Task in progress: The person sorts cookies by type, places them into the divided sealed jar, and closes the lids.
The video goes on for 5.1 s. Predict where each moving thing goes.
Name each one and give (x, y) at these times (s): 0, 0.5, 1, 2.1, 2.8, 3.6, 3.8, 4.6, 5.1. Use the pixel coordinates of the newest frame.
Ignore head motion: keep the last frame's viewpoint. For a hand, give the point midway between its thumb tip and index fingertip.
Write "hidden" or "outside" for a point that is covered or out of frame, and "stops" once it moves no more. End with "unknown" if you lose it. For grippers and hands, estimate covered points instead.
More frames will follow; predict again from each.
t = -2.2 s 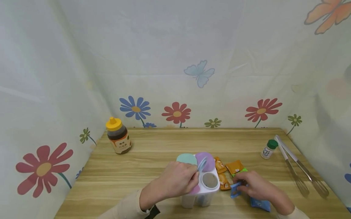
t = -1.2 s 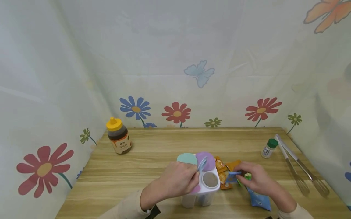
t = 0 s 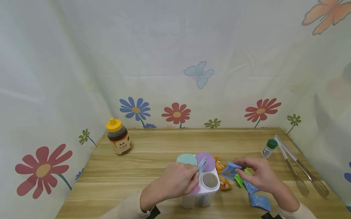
blue cookie packet: (230, 170) (229, 169) (228, 169) (218, 174) (212, 177) (209, 180) (209, 179) hidden hidden
right hand: (230, 167) (231, 166) (230, 164) (220, 169) (214, 172) (211, 176) (211, 177) (213, 179) (216, 175)

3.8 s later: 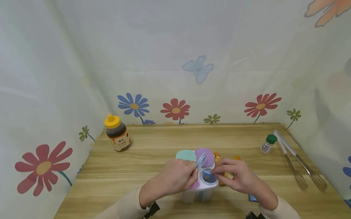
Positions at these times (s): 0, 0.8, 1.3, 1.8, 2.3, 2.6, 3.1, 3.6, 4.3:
right hand: (210, 173) (212, 176) (215, 172) (220, 171) (225, 170) (228, 170) (231, 170) (234, 173) (239, 175)

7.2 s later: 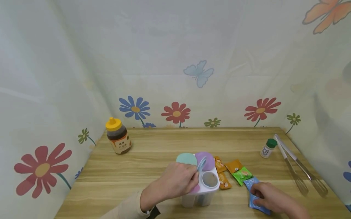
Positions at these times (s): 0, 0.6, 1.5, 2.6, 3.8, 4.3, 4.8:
blue cookie packet: (258, 204) (254, 197) (246, 189) (243, 184) (238, 178) (235, 176) (235, 174)
right hand: (246, 197) (244, 191) (242, 186) (239, 180) (236, 174) (234, 172) (234, 171)

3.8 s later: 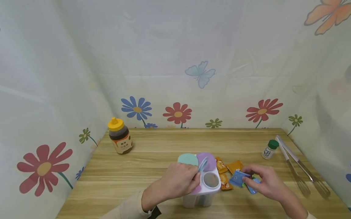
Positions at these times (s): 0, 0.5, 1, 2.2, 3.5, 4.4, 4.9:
blue cookie packet: (239, 178) (237, 176) (236, 174) (230, 170) (222, 169) (215, 173) (210, 179)
right hand: (237, 175) (235, 172) (235, 171) (231, 167) (223, 166) (216, 169) (210, 174)

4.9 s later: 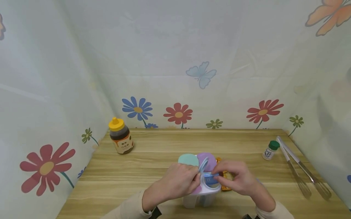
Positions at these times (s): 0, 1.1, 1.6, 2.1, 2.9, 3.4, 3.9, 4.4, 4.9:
right hand: (210, 174) (210, 177) (212, 178) (213, 174) (221, 172) (227, 172) (231, 173) (234, 173) (237, 175)

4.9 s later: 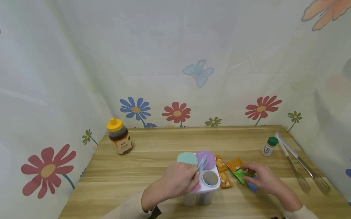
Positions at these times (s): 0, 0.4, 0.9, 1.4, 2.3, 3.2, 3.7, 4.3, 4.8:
blue cookie packet: (253, 184) (253, 184) (252, 185) (254, 187) (257, 189) (251, 182) (249, 181) (247, 176) (244, 173)
right hand: (236, 172) (239, 174) (244, 180) (245, 183) (247, 184) (246, 178) (245, 178) (243, 173) (241, 170)

